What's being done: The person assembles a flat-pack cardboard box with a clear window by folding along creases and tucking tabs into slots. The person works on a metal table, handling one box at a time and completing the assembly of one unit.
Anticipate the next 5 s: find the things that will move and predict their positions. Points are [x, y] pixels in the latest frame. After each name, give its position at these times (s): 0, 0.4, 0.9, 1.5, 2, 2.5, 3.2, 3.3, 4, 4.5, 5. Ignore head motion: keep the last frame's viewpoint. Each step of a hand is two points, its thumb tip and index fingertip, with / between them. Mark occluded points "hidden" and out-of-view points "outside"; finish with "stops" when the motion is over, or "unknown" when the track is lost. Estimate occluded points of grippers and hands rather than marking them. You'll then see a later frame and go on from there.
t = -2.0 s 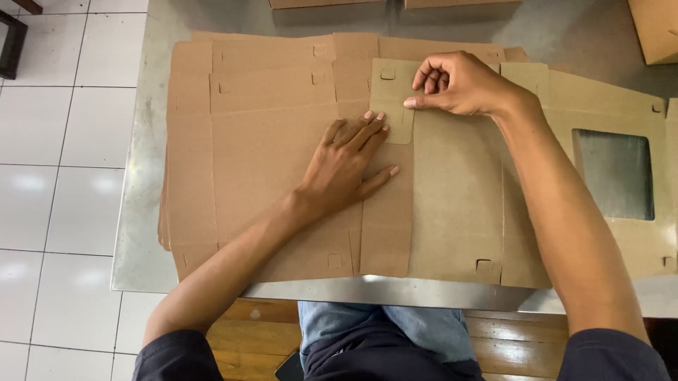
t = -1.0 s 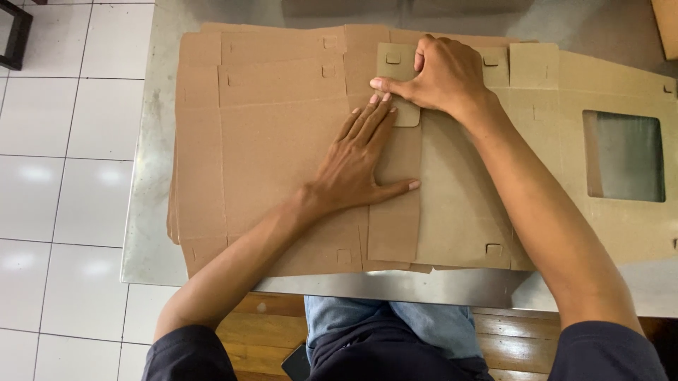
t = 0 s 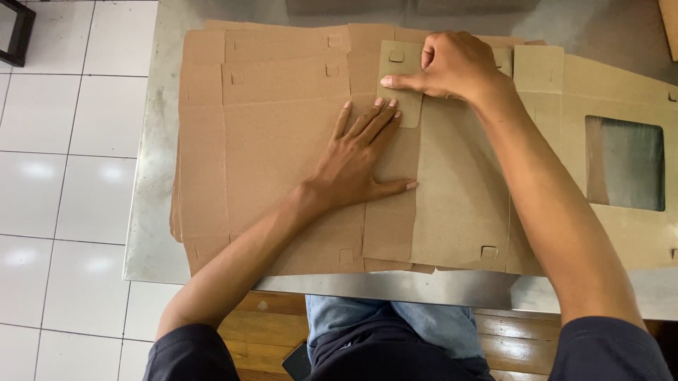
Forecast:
left hand: [415, 185]/[400, 114] [415, 185]/[398, 114] [408, 184]/[400, 112] [409, 180]/[403, 110] [408, 182]/[401, 112] [409, 187]/[401, 116] [397, 204]/[403, 123] [395, 196]/[403, 116] [390, 186]/[402, 116] stops
right hand: [385, 84]/[429, 74] [375, 85]/[428, 73] [407, 159]/[409, 123] [389, 277]/[387, 231] [385, 263]/[387, 230] [399, 227]/[389, 224] [405, 186]/[408, 159] [410, 194]/[406, 153] [376, 203]/[393, 139] [401, 208]/[398, 143] [384, 207]/[397, 139]

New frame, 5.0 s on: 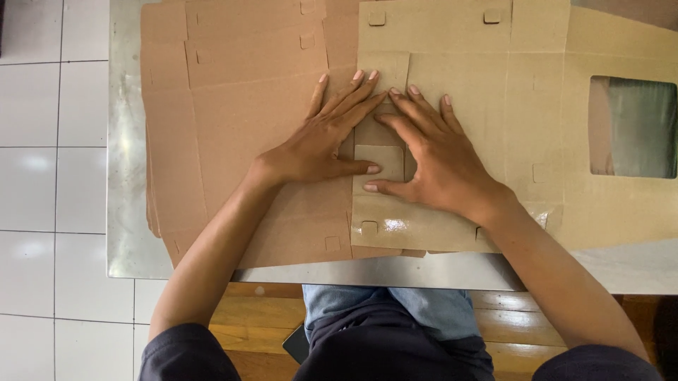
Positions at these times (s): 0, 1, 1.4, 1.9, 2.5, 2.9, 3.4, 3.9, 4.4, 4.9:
cardboard box blank with clear window: [528, 125] [529, 124] [531, 125] [530, 123] [535, 125] [549, 127] [545, 126] [532, 126] [539, 108] [545, 89]
left hand: [377, 169]/[385, 89] [380, 168]/[386, 92] [376, 170]/[386, 92] [373, 168]/[386, 92] [379, 162]/[379, 77] [370, 93]/[359, 64] [372, 64]/[373, 0] [339, 90]/[354, 14] [377, 183]/[370, 150] [366, 125]/[359, 126]
right hand: [368, 190]/[379, 114] [396, 191]/[386, 126] [366, 191]/[382, 126] [364, 190]/[378, 127] [391, 200]/[397, 165] [390, 203]/[363, 193] [351, 244]/[375, 208] [386, 184]/[365, 181] [398, 165]/[393, 137] [398, 184]/[400, 180]

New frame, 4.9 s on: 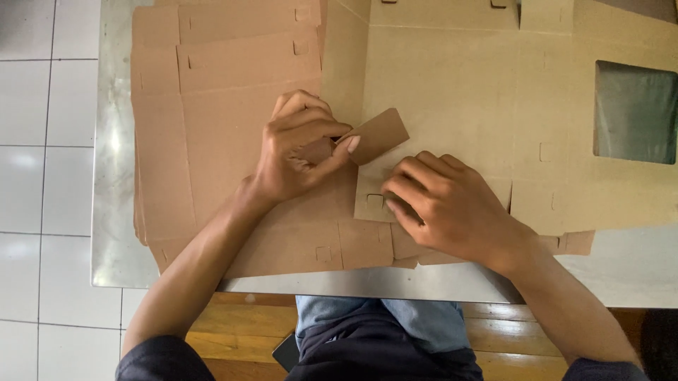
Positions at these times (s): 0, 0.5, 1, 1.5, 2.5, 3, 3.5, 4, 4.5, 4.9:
cardboard box blank with clear window: [535, 108] [533, 109] [517, 123] [516, 123] [527, 119] [527, 114] [502, 130] [337, 158] [454, 144] [454, 142]
left hand: [358, 138]/[350, 139] [352, 131]/[350, 131] [370, 175]/[367, 180] [371, 174]/[369, 179] [358, 173]/[363, 171] [331, 141]/[306, 78] [296, 121]/[281, 54] [35, 116]/[132, 71] [409, 185]/[413, 120] [372, 159]/[396, 125]
right hand: [389, 196]/[392, 193] [401, 193]/[383, 185] [379, 184]/[383, 196] [380, 183]/[373, 195] [378, 190]/[377, 198] [387, 187]/[388, 179] [349, 185]/[354, 124] [347, 171]/[345, 122] [655, 21]/outside [397, 137]/[399, 75]

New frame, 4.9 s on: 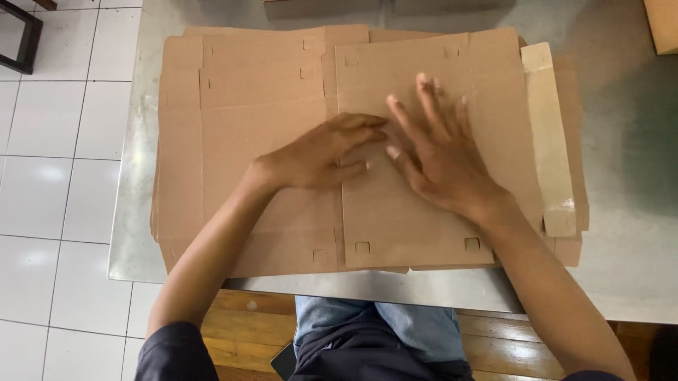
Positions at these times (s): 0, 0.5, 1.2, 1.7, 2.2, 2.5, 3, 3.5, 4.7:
left hand: [366, 168]/[388, 138] [344, 109]/[340, 75] [341, 223]/[350, 98] [354, 210]/[358, 92] [344, 103]/[342, 79] [348, 139]/[347, 82] [350, 226]/[356, 96] [341, 108]/[344, 85] [347, 194]/[352, 80]
right hand: [387, 148]/[390, 94] [384, 155]/[380, 110] [383, 155]/[378, 114] [383, 155]/[378, 114] [381, 156]/[378, 112] [382, 156]/[378, 112] [379, 159]/[375, 115] [380, 160]/[376, 116] [572, 76]/[539, 88]

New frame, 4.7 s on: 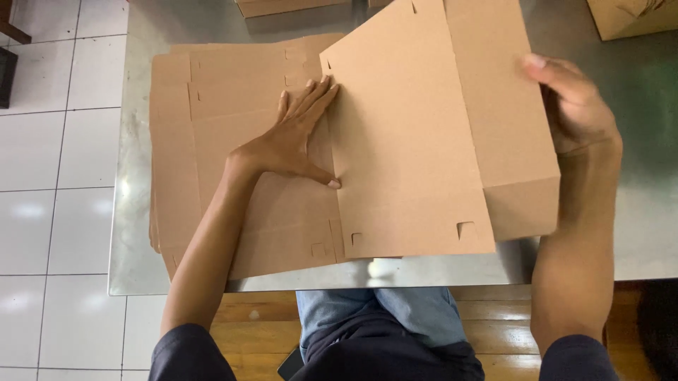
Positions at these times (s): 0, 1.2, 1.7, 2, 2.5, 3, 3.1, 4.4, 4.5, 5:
cardboard box blank with clear window: [429, 135] [348, 164] [357, 157] [370, 153] [305, 143] stops
left hand: [340, 188]/[336, 82] [251, 154]/[247, 92] [333, 219]/[343, 161] [356, 200]/[351, 151] [161, 31]/[195, 32] [372, 127]/[373, 103] [368, 126]/[372, 103] [372, 134]/[372, 101] [377, 139]/[372, 100] [384, 156]/[371, 99]
right hand: [527, 61]/[501, 75] [484, 181]/[504, 150] [540, 164]/[560, 121] [601, 125]/[602, 63] [357, 173]/[345, 146] [366, 164]/[356, 153] [375, 146]/[363, 137] [397, 194]/[414, 144] [397, 198]/[414, 148] [390, 105]/[423, 57]

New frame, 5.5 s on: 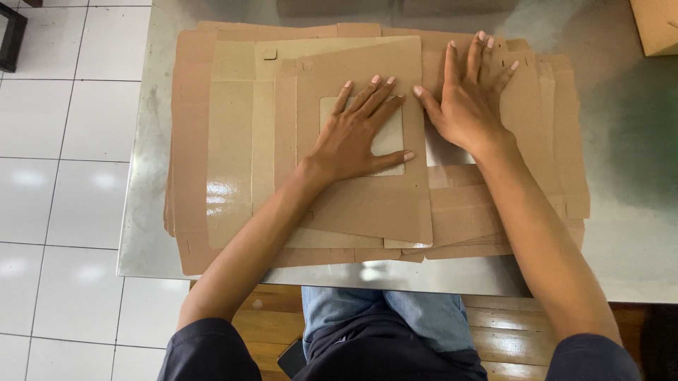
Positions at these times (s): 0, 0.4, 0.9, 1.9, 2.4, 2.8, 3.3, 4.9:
cardboard box blank with clear window: [326, 143] [327, 142] [328, 141] [325, 142] [328, 141] [317, 146] [316, 151] [371, 125]
left hand: [412, 156]/[404, 94] [412, 156]/[404, 96] [412, 156]/[405, 95] [412, 154]/[405, 96] [404, 142]/[397, 99] [337, 102]/[283, 59] [336, 122]/[293, 66] [159, 15]/outside
right hand: [415, 88]/[454, 43] [427, 175]/[459, 119] [424, 169]/[457, 114] [417, 114]/[450, 66] [419, 198]/[444, 139] [405, 194]/[434, 125] [407, 111]/[428, 72] [531, 59]/[530, 89]

